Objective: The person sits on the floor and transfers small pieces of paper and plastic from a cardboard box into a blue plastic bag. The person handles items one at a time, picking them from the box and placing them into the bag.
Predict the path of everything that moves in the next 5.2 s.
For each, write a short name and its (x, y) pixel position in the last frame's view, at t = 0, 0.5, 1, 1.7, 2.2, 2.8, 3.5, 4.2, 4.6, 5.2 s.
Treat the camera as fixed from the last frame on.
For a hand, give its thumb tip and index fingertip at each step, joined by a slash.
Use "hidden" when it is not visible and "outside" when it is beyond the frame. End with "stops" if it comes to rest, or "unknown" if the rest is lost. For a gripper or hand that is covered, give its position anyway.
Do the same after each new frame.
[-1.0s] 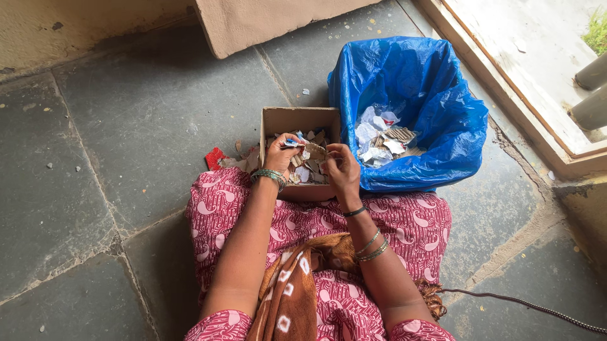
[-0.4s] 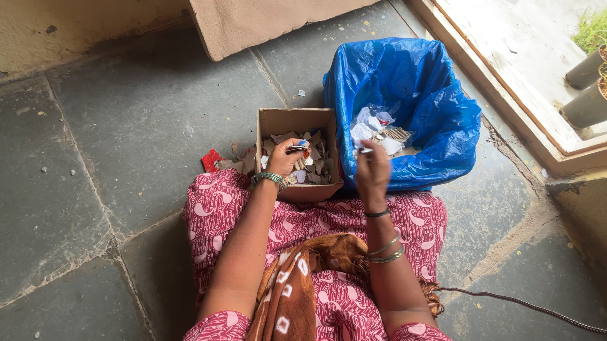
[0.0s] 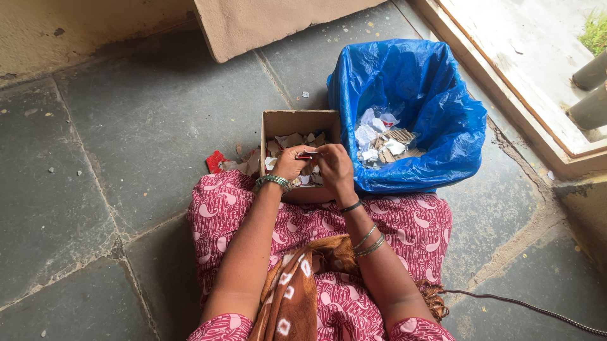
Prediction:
small blue and white scrap: hidden hidden hidden (349, 157) (381, 143) hidden hidden hidden hidden hidden
small corrugated cardboard scrap: hidden hidden hidden hidden hidden hidden hidden (315, 158) (377, 149) hidden
left hand: (312, 158)/(317, 151) (311, 157)/(315, 151) (314, 160)/(319, 154) (313, 158)/(319, 155) (311, 157)/(317, 154) (311, 151)/(316, 152) (308, 153)/(311, 148) (310, 152)/(308, 148) (301, 142)/(310, 144) (317, 159)/(320, 156)
right hand: (319, 154)/(319, 150) (369, 139)/(367, 138) (319, 157)/(319, 147) (336, 151)/(336, 144) (376, 145)/(380, 133) (364, 144)/(366, 136) (322, 152)/(322, 149) (328, 157)/(330, 146) (374, 146)/(378, 135) (321, 162)/(320, 156)

